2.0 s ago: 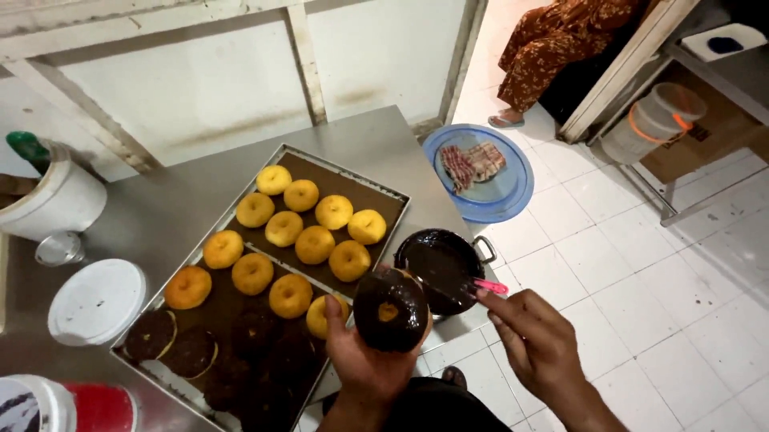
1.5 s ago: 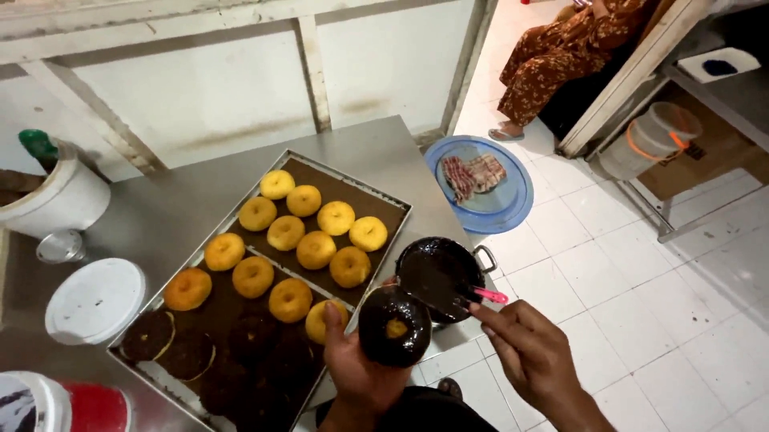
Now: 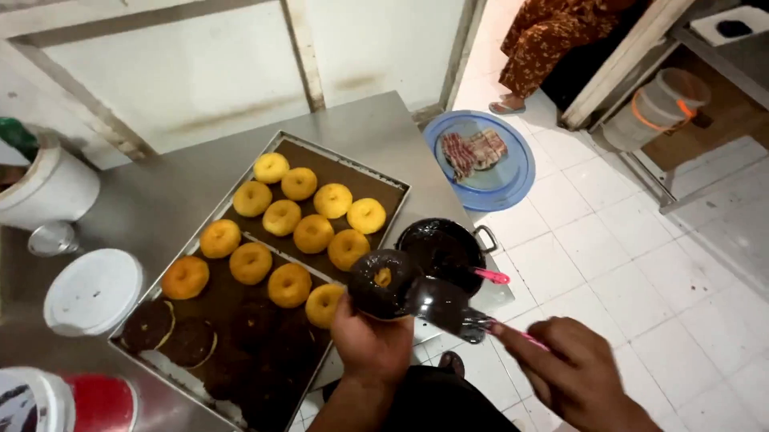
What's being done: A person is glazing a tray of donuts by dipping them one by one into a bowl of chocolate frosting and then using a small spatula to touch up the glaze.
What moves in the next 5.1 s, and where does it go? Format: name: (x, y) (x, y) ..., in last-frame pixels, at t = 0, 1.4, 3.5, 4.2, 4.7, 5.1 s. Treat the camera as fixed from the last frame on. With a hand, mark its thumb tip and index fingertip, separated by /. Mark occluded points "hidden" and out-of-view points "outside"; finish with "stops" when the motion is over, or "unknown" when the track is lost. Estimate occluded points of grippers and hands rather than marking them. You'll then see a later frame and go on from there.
chocolate-glazed yellow donut: (384, 284) (400, 296) (42, 312) (68, 417) stops
small pink-handled spatula: (463, 317) (468, 271) hidden hidden hidden hidden
left hand: (353, 282)/(371, 256) (353, 282)/(377, 262) outside outside outside unknown
right hand: (514, 345)/(498, 324) (519, 308)/(501, 286) outside outside outside outside

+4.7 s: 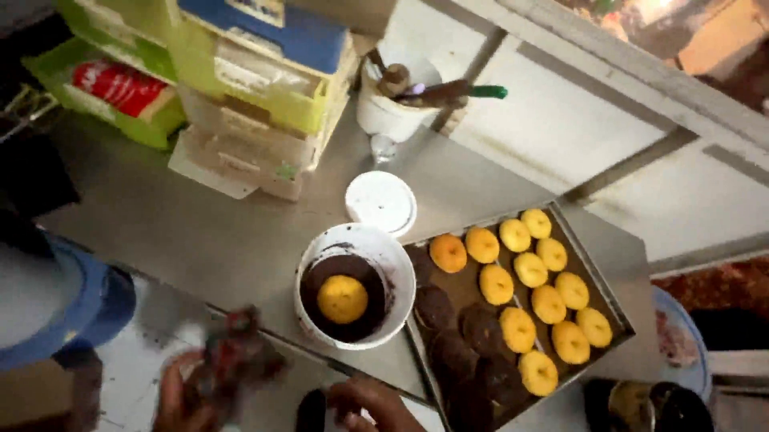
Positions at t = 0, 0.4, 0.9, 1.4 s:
red and grey checked cloth: (236, 358) outside (169, 321) (242, 223)
right hand: (343, 411)/(325, 391) outside outside/(418, 430) (339, 301)/(318, 285)

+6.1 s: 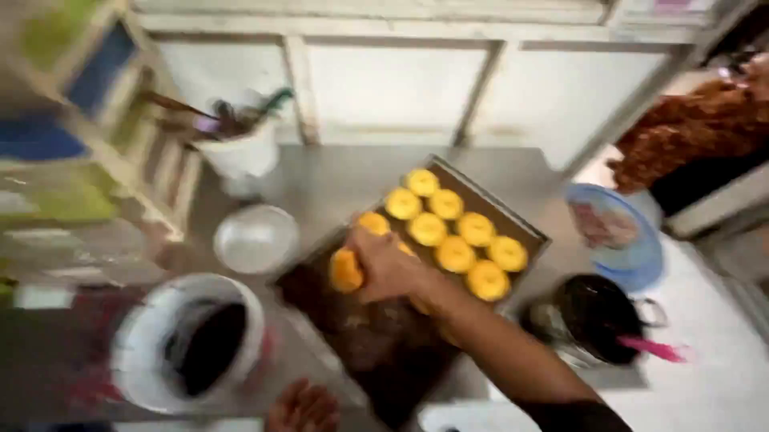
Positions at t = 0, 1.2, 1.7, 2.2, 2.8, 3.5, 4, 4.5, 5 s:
orange-brown donut: (346, 269) (467, 421) outside outside (566, 375) (659, 380) (666, 411) (661, 418) outside
small pink-handled spatula: hidden (608, 329) (638, 326) (636, 370) (712, 350) (711, 384) (696, 406) outside (727, 428)
left hand: (289, 401)/(327, 374) (434, 409)/(476, 399) (444, 418)/(486, 407) (485, 423)/(528, 417) (537, 351)/(563, 340) (624, 344)/(654, 329) (629, 361)/(674, 363) (635, 371)/(678, 377) (651, 390)/(707, 421)
right hand: (354, 302)/(352, 252) (633, 346)/(621, 334) (655, 336)/(641, 322) (664, 405)/(669, 407) (764, 408)/(727, 389) outside/(756, 409) outside/(748, 431) outside outside

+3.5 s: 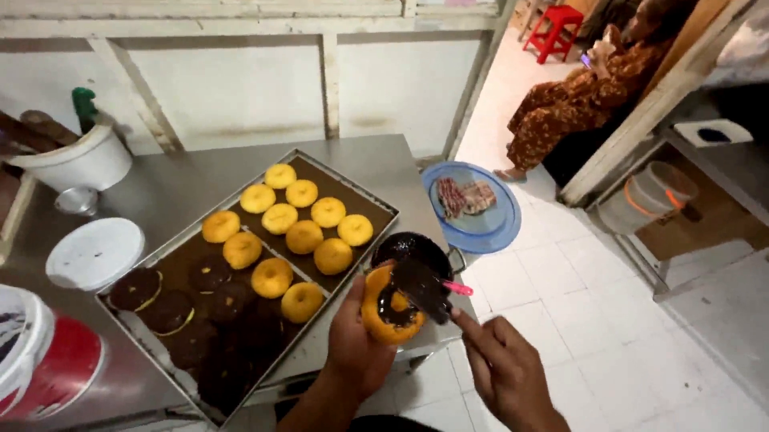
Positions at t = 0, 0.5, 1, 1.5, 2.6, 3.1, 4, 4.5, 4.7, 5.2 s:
orange-brown donut: (393, 305) (394, 329) (385, 335) (400, 363) (385, 337) (377, 319) (371, 317) (367, 314) stops
small pink-handled spatula: (433, 300) (415, 320) (429, 363) (444, 335) (431, 344) (396, 330) (424, 312) (418, 330) (436, 317) (422, 318)
left hand: (358, 276)/(394, 261) (361, 291)/(405, 287) (365, 299)/(403, 297) (385, 314)/(427, 332) (355, 310)/(386, 300) (351, 304)/(371, 296) (335, 315)/(358, 296) (336, 309)/(359, 292) (327, 312)/(354, 290) (321, 309)/(349, 280)
right hand: (467, 343)/(454, 312) (458, 359)/(444, 331) (479, 379)/(461, 361) (490, 356)/(475, 334) (487, 369)/(462, 347) (439, 369)/(421, 340) (454, 361)/(443, 328) (456, 373)/(445, 341) (468, 367)/(457, 336) (463, 356)/(450, 330)

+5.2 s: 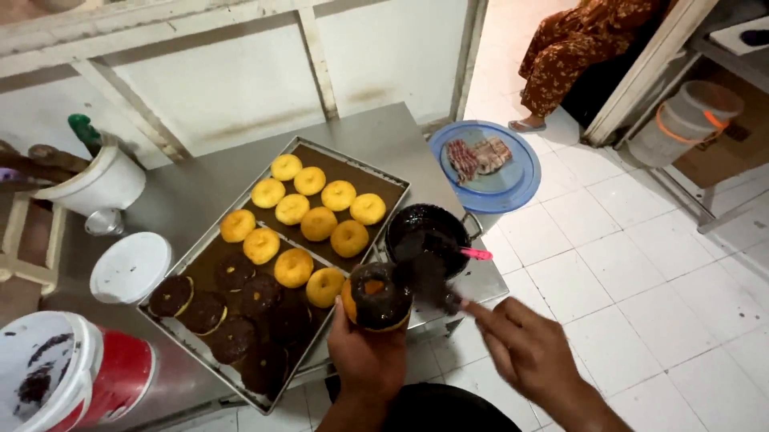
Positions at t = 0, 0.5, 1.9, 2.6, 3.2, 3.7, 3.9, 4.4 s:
orange-brown donut: (377, 296) (377, 298) (404, 319) (387, 294) (384, 289) (385, 293) (384, 294) (396, 289)
small pink-handled spatula: (439, 292) (435, 284) (431, 277) (437, 297) (425, 314) (432, 322) (466, 312) (435, 328)
left hand: (337, 297)/(361, 264) (338, 294)/(364, 262) (365, 291)/(408, 278) (364, 286)/(387, 268) (356, 284)/(387, 258) (359, 288)/(382, 259) (355, 284)/(373, 259) (375, 280)/(399, 253)
right hand: (486, 324)/(468, 300) (483, 316)/(466, 292) (487, 293)/(465, 277) (484, 327)/(467, 304) (471, 350)/(455, 325) (484, 350)/(466, 332) (517, 345)/(502, 322) (470, 356)/(455, 346)

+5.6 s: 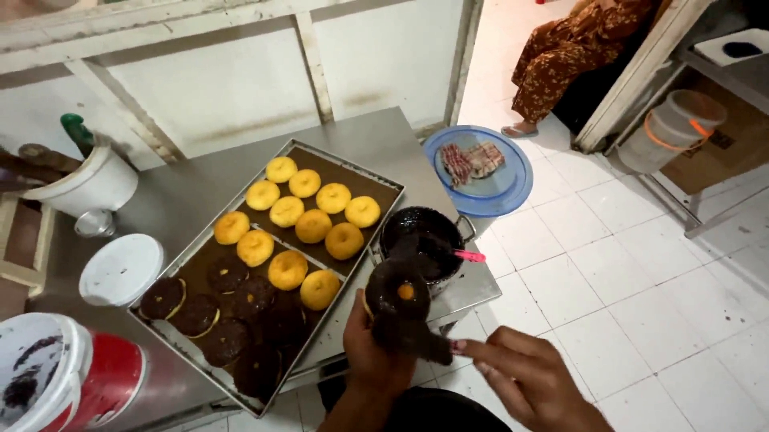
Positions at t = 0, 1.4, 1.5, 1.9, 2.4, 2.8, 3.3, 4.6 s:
orange-brown donut: (399, 295) (404, 308) (402, 311) (395, 307) (387, 296) (392, 298) (374, 318) (345, 338)
small pink-handled spatula: (423, 343) (424, 300) (423, 321) (440, 323) (444, 321) (462, 291) (419, 301) hidden
left hand: (362, 288)/(397, 267) (374, 287)/(409, 266) (379, 289)/(408, 278) (360, 291)/(399, 270) (361, 285)/(381, 262) (364, 284)/(385, 260) (332, 306)/(357, 287) (307, 330)/(330, 305)
right hand: (482, 355)/(460, 335) (476, 322)/(451, 303) (478, 334)/(450, 320) (496, 344)/(471, 324) (499, 345)/(483, 325) (508, 326)/(497, 302) (474, 308)/(450, 294) (433, 288)/(421, 252)

